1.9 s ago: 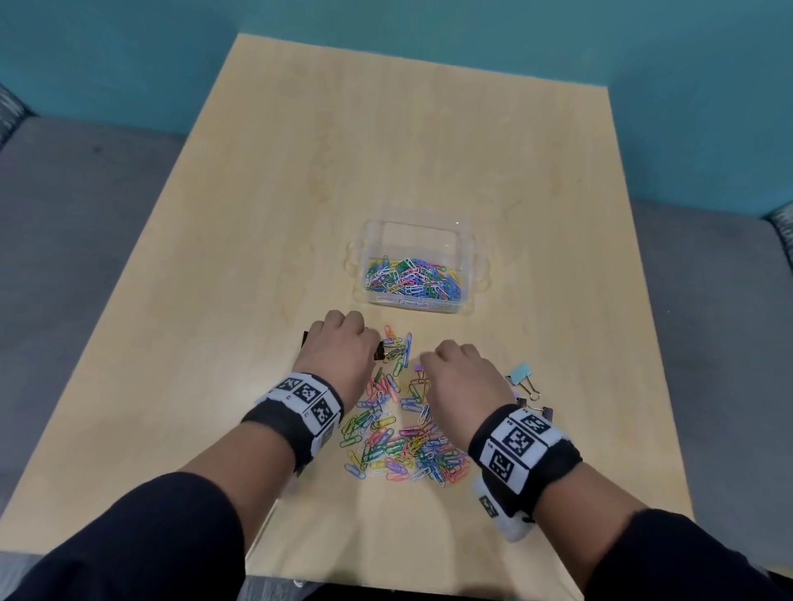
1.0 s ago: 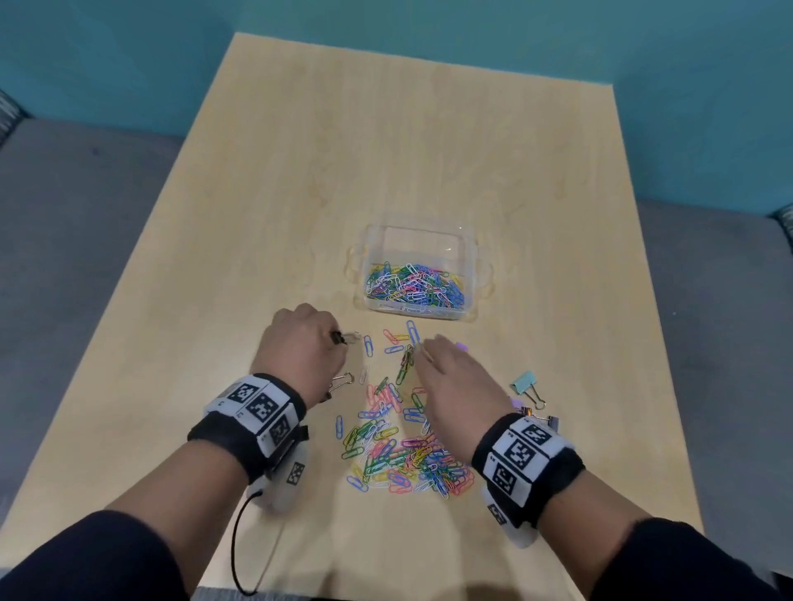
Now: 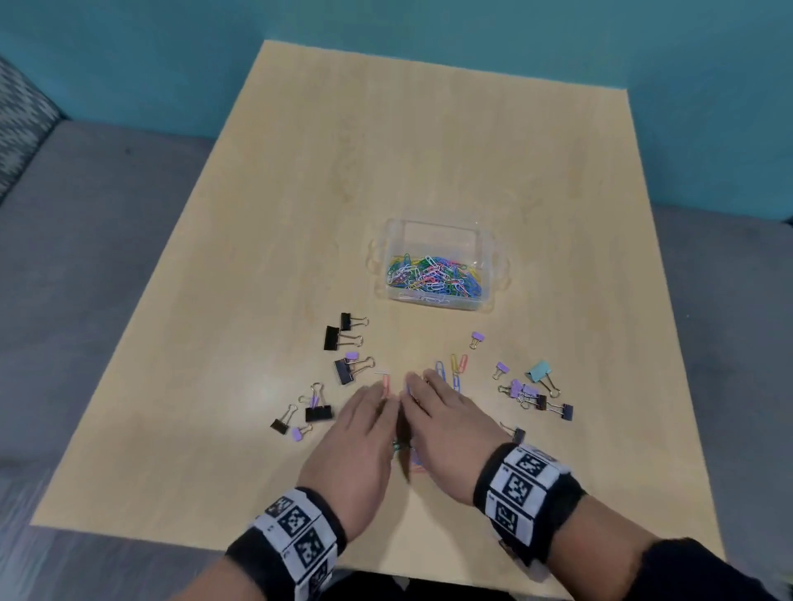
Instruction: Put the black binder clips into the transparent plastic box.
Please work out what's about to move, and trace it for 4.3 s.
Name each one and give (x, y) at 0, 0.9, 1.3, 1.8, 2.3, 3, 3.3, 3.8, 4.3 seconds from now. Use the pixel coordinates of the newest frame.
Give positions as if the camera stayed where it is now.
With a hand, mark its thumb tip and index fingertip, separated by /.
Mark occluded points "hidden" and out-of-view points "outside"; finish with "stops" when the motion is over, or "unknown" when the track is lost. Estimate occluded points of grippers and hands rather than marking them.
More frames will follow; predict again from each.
bunch of colorful paper clips: (405, 440) (422, 434) (424, 432) (426, 423) (427, 421) (433, 429) (433, 429) (429, 427) (433, 438)
left hand: (379, 451)/(391, 400) (388, 480)/(392, 421) (417, 462)/(414, 391) (392, 439)/(412, 426) (383, 443)/(405, 437) (429, 260)/(438, 258) (411, 354)/(415, 334) (396, 481)/(404, 433) (380, 483)/(387, 430)
right hand: (418, 437)/(406, 392) (460, 481)/(448, 429) (432, 454)/(437, 394) (469, 439)/(437, 416) (472, 428)/(436, 408) (466, 260)/(455, 259) (497, 348)/(483, 329) (474, 477)/(458, 422) (521, 512)/(503, 460)

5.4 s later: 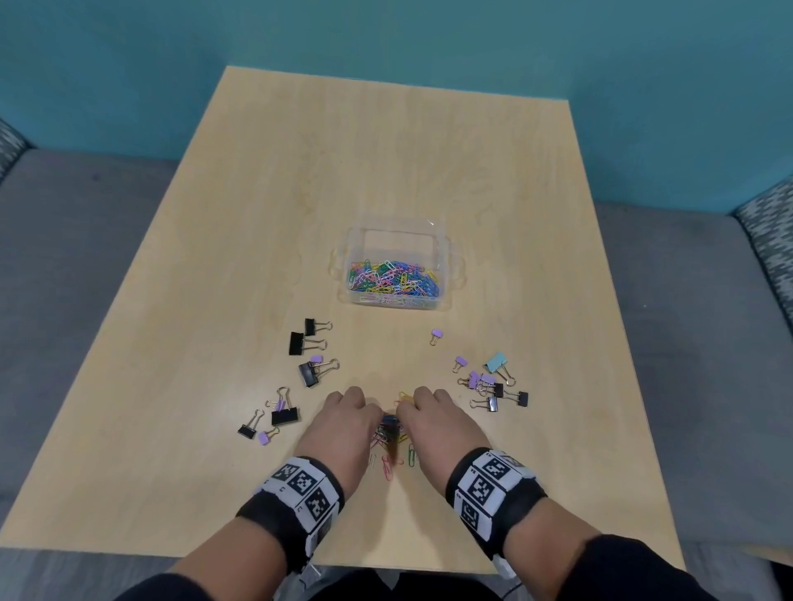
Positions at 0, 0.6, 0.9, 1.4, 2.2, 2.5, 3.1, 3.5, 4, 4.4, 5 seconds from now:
left hand: (346, 431)/(369, 425) (365, 389)/(372, 395) (377, 262)/(385, 263) (357, 465)/(357, 403) (347, 451)/(368, 435) (333, 450)/(363, 438) (360, 370)/(371, 374) (384, 263)/(385, 246) (368, 466)/(369, 418) (354, 480)/(355, 416) (335, 474)/(367, 437)
right hand: (437, 438)/(408, 413) (430, 376)/(423, 383) (431, 269)/(423, 273) (440, 472)/(422, 406) (428, 458)/(408, 433) (440, 437)/(406, 419) (420, 377)/(416, 389) (412, 264)/(409, 256) (395, 433)/(401, 378) (411, 471)/(411, 409) (427, 456)/(407, 431)

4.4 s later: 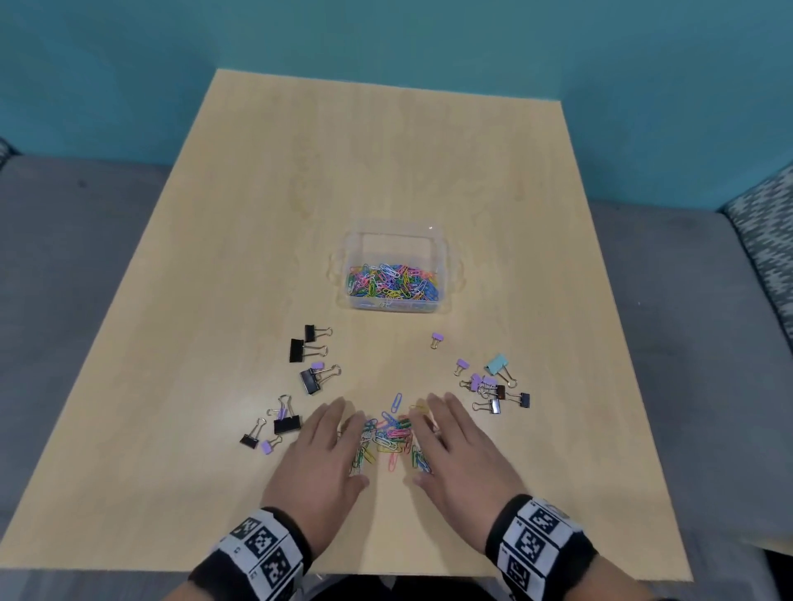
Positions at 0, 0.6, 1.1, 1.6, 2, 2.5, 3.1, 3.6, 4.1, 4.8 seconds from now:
bunch of colorful paper clips: (390, 439) (391, 438) (395, 433) (402, 438) (402, 445) (385, 450) (398, 444) (403, 447) (400, 458) (400, 458)
left hand: (359, 487)/(358, 422) (339, 481)/(370, 443) (341, 467)/(373, 445) (369, 418)/(376, 422) (375, 276)/(381, 271) (357, 483)/(369, 419) (377, 486)/(388, 441) (354, 492)/(376, 463) (369, 415)/(371, 421) (368, 362)/(372, 338)
right hand: (416, 476)/(415, 414) (432, 461)/(411, 436) (452, 462)/(422, 442) (431, 422)/(416, 424) (425, 278)/(414, 273) (410, 516)/(405, 428) (436, 472)/(417, 451) (452, 461)/(424, 454) (425, 408)/(429, 420) (424, 354)/(419, 319)

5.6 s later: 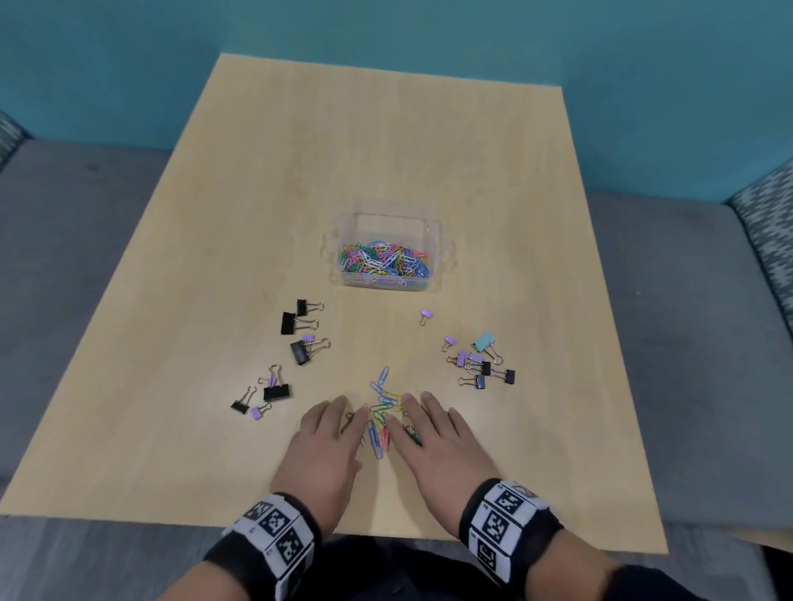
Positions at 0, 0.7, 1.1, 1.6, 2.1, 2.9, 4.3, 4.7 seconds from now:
left hand: (349, 481)/(360, 417) (344, 449)/(363, 430) (345, 423)/(368, 417) (355, 346)/(362, 333) (355, 301)/(365, 285) (376, 358)/(407, 307) (356, 466)/(382, 420) (350, 464)/(372, 449)
right hand: (428, 462)/(398, 418) (442, 438)/(414, 431) (438, 421)/(410, 413) (412, 332)/(404, 333) (422, 295)/(414, 283) (403, 430)/(411, 389) (438, 449)/(415, 429) (442, 439)/(421, 435)

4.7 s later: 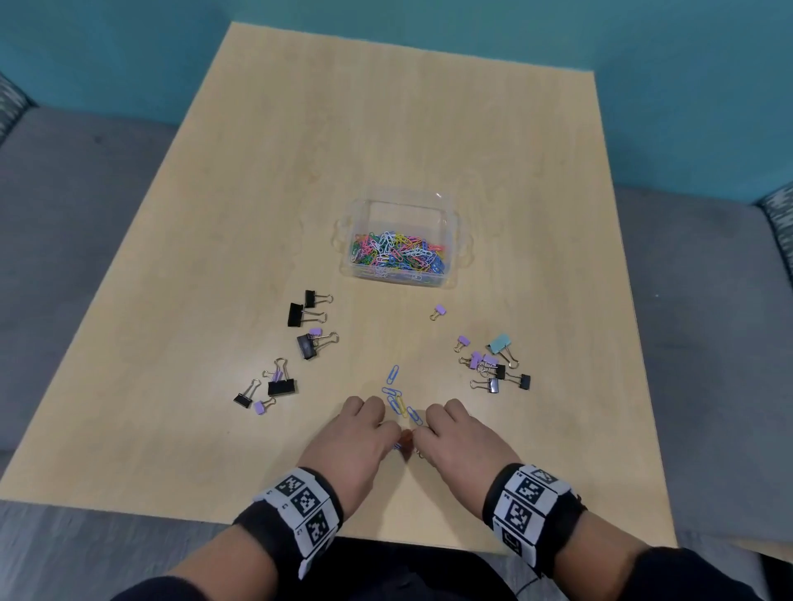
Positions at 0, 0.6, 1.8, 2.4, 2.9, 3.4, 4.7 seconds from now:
bunch of colorful paper clips: (404, 427) (404, 395) stops
left hand: (355, 465)/(378, 451) (365, 396)/(380, 394) (341, 492)/(345, 494) (348, 500)/(360, 475) (388, 409)/(393, 354) (371, 421)/(386, 408) (376, 295)/(391, 279)
right hand: (453, 447)/(431, 440) (443, 406)/(421, 401) (484, 501)/(474, 495) (451, 514)/(435, 485) (413, 417)/(411, 363) (439, 407)/(411, 393) (447, 297)/(434, 292)

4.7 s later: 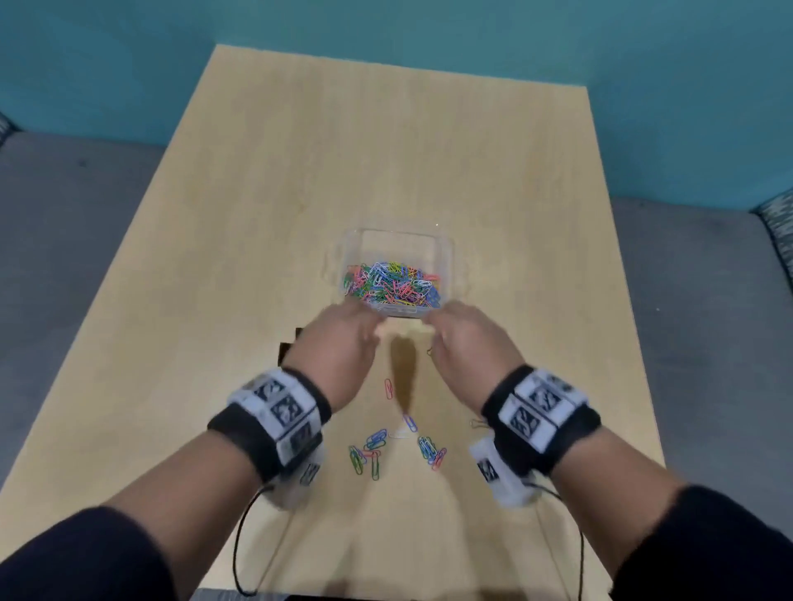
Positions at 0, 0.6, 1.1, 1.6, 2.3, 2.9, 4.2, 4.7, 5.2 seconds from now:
bunch of colorful paper clips: (394, 446) (405, 461) (398, 444) (403, 452) (396, 415) (403, 435) (411, 436) (402, 434) (409, 417)
left hand: (369, 337)/(384, 318) (354, 493)/(359, 436) (375, 452)/(379, 450) (370, 442)/(380, 447) (368, 414)/(379, 414) (368, 293)/(368, 272) (368, 431)/(369, 427) (360, 429)/(357, 434) (361, 426)/(358, 431)
right hand: (443, 338)/(429, 331) (460, 495)/(440, 439) (444, 464)/(411, 444) (437, 447)/(419, 444) (417, 410)/(405, 411) (447, 292)/(442, 288) (432, 460)/(426, 443) (403, 440)/(407, 439) (421, 416)/(417, 408)

